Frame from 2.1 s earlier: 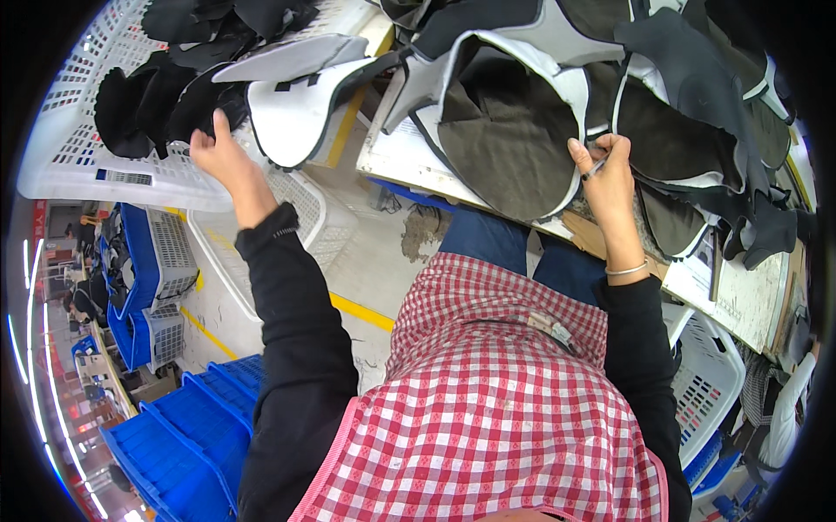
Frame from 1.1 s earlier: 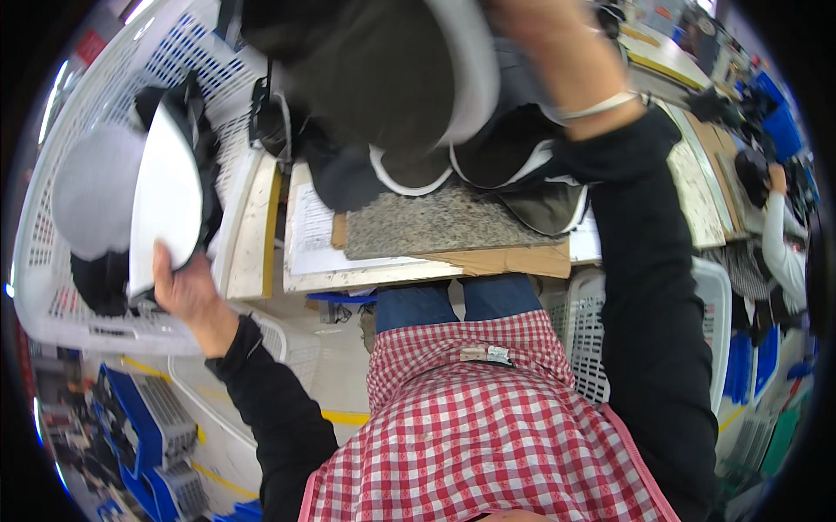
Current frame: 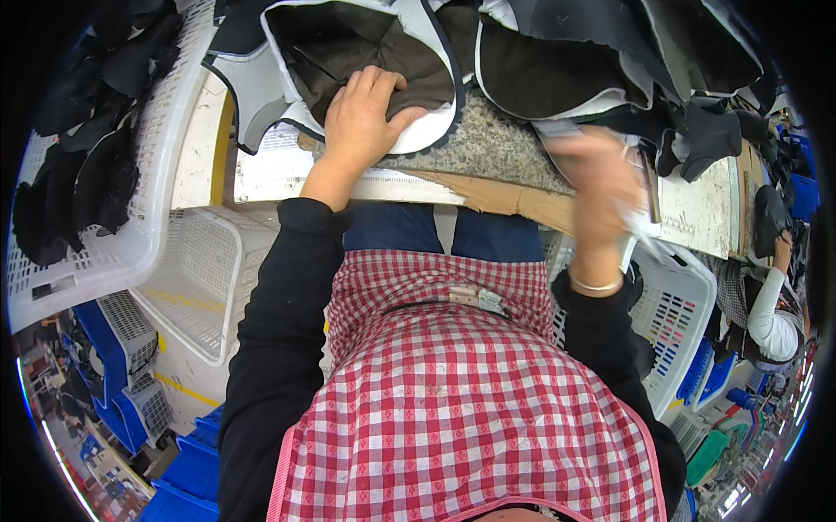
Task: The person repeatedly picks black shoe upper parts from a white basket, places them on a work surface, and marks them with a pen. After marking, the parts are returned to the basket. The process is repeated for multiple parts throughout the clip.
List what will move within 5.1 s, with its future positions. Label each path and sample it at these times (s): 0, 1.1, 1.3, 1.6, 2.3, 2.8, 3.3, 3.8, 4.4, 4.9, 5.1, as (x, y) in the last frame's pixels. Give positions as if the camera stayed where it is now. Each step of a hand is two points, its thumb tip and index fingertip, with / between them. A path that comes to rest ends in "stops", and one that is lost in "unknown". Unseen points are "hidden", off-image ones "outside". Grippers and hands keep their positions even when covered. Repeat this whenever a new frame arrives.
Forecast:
black shoe upper with olive and white lining: (350, 65) (341, 56) (357, 53) (302, 53) (439, 139) (436, 151) (407, 185) (459, 223) (472, 159) (476, 148) (477, 158)
pen: (636, 222) (556, 169) (657, 214) (623, 170) (628, 196) stops
left hand: (417, 110)/(398, 89) (420, 132)/(408, 92) (233, 64)/(238, 33) outside/(216, 5) (362, 217)/(408, 165) (436, 213)/(440, 164) (415, 262)/(400, 249) (429, 297)/(457, 291) (419, 203)/(455, 200) (422, 204)/(449, 195) (421, 215)/(450, 196)
right hand: (583, 165)/(564, 138) (502, 170)/(511, 167) (645, 220)/(639, 230) (627, 176)/(629, 179) (521, 159)/(498, 156) (472, 206)/(472, 193) (490, 271)/(491, 246) (533, 225)/(539, 212) (541, 188)/(574, 153) (543, 189)/(580, 179) (519, 231)/(522, 209)

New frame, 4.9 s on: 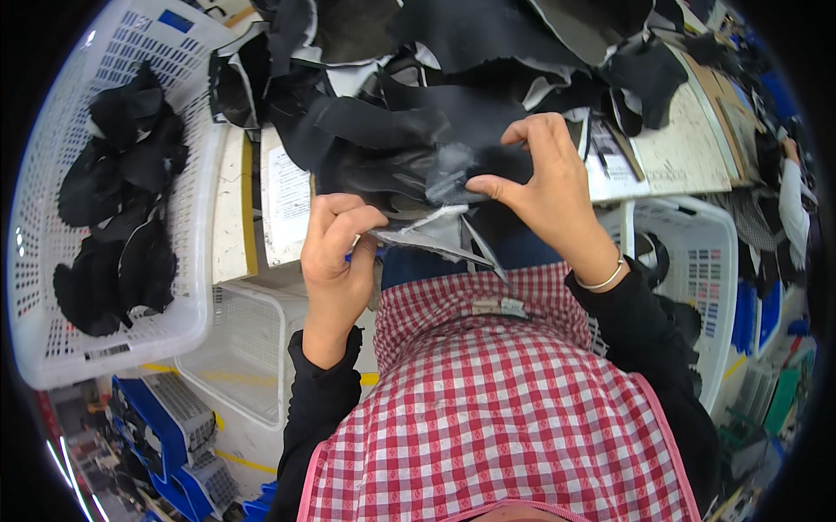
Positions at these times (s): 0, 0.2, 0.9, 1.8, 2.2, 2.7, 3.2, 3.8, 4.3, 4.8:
black shoe upper with olive and white lining: (418, 170) (421, 178) (404, 187) (365, 224) (378, 230) (355, 111) (387, 155) (383, 167) (397, 175) (394, 179)
left hand: (368, 237)/(380, 221) (372, 248)/(382, 222) (337, 251)/(343, 233) (359, 297)/(351, 279) (350, 284)/(348, 267) (418, 264)/(429, 181) (371, 187)/(408, 178) (389, 218)/(377, 195) (384, 221)/(389, 204) (367, 212)/(382, 196)
right hand: (479, 183)/(516, 157) (461, 233)/(464, 210) (418, 277)/(384, 240) (418, 256)/(408, 247) (440, 291)/(416, 263) (393, 116)/(388, 116) (391, 143)/(387, 144) (401, 173)/(398, 170) (427, 185)/(424, 185) (421, 197)/(419, 200)

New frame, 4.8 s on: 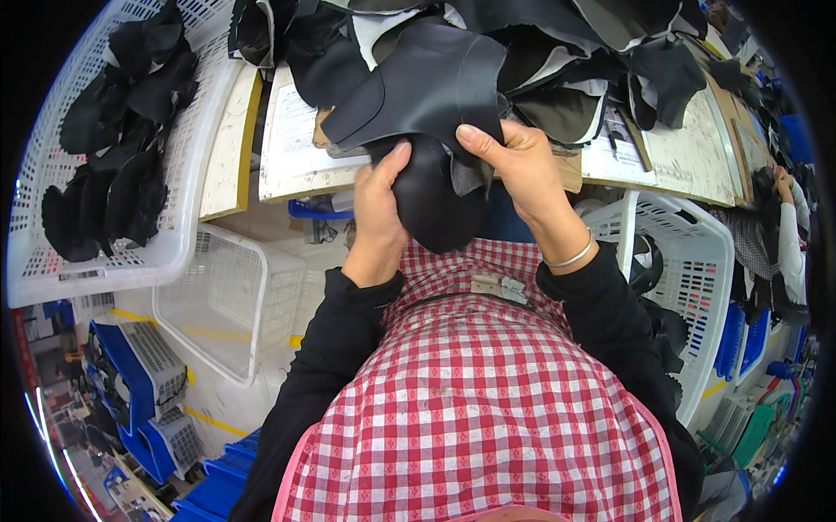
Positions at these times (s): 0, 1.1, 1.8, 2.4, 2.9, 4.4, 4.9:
black shoe upper with olive and white lining: (425, 124) (478, 206) (475, 201) (469, 213) (470, 214) (483, 251) (499, 236)
left hand: (399, 140)/(415, 131) (460, 272)/(461, 246) (471, 251)/(472, 238) (466, 255)/(475, 241) (462, 253)/(474, 240) (457, 242)/(456, 227) (465, 222)/(480, 223)
right hand: (460, 129)/(454, 137) (523, 272)/(533, 265) (495, 259)/(504, 248) (485, 253)/(504, 251) (480, 253)/(496, 251) (467, 253)/(483, 228) (524, 271)/(535, 261)

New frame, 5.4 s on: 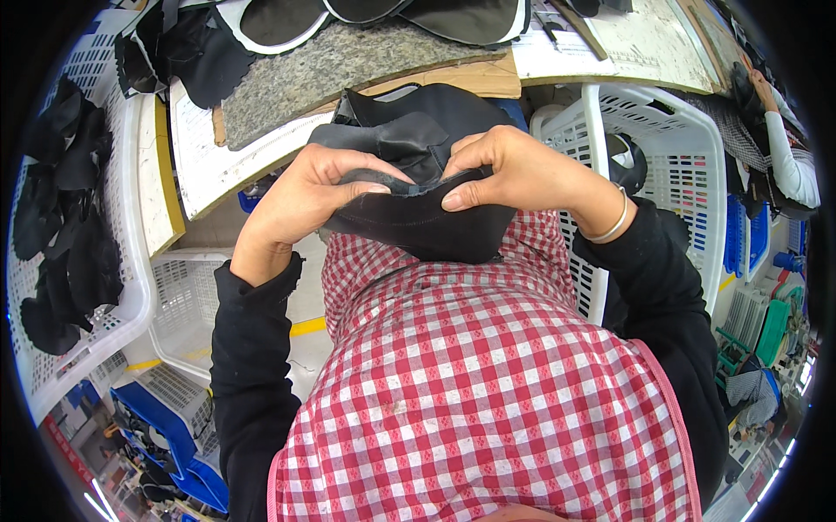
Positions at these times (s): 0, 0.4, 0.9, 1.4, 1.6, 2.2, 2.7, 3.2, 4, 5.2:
black shoe upper with olive and white lining: (418, 176) (418, 174) (413, 166) (410, 174) (408, 175) (424, 172) (430, 171) (440, 167) (363, 273) (393, 177)
left hand: (383, 194)/(404, 182) (377, 192)/(402, 180) (375, 200)/(367, 170) (377, 206)/(359, 179) (380, 204)/(364, 184) (389, 179)/(394, 166) (390, 207)/(381, 191) (337, 196)/(326, 174) (290, 86)/(315, 102) (310, 268)/(318, 253)
right hand: (445, 212)/(443, 193) (434, 209)/(432, 192) (431, 204)/(431, 181) (401, 209)/(425, 179) (403, 206)/(429, 180) (422, 214)/(440, 196) (441, 210)/(452, 187) (397, 195)/(417, 171) (396, 175)/(353, 128) (464, 166)/(451, 135)

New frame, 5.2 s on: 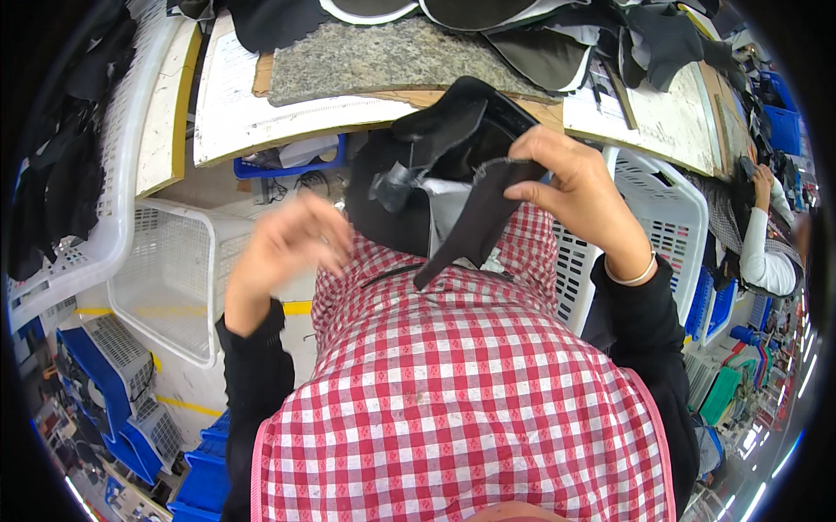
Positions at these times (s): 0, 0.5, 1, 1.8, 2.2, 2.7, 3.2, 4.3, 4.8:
black shoe upper with olive and white lining: (444, 183) (446, 161) (449, 202) (453, 205) (468, 194) (470, 148) (436, 191) stops
left hand: (334, 251)/(343, 238) (431, 231)/(455, 163) (425, 234)/(443, 218) (432, 263)/(447, 243) (406, 205)/(412, 178) (413, 159)/(417, 144) (414, 255)/(426, 238) (423, 190)/(406, 180) (412, 195)/(398, 192)
right hand: (511, 193)/(512, 163) (557, 160)/(544, 140) (533, 269)/(549, 251) (507, 245)/(508, 231) (478, 236)/(480, 228) (406, 193)/(405, 188) (445, 192)/(432, 180) (457, 204)/(450, 191) (457, 201)/(456, 198)

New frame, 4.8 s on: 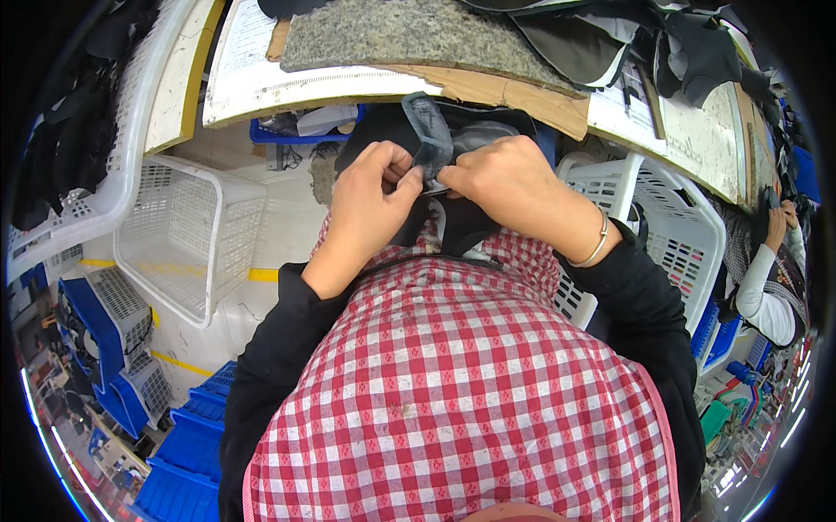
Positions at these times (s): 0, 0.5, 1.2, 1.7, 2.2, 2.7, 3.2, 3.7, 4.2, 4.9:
left hand: (418, 175)/(403, 169) (404, 188)/(392, 184) (438, 165)/(436, 163) (418, 160)/(428, 157) (415, 169)/(428, 163) (411, 173)/(423, 164) (403, 185)/(407, 170) (425, 203)/(429, 181) (430, 202)/(431, 188) (431, 202)/(442, 163)
right hand: (463, 185)/(463, 183) (461, 187)/(461, 182) (456, 193)/(456, 182) (456, 191)/(466, 164) (455, 180)/(472, 153) (452, 181)/(468, 148) (461, 187)/(476, 140) (455, 196)/(467, 142) (459, 199)/(473, 151) (478, 179)/(498, 154)

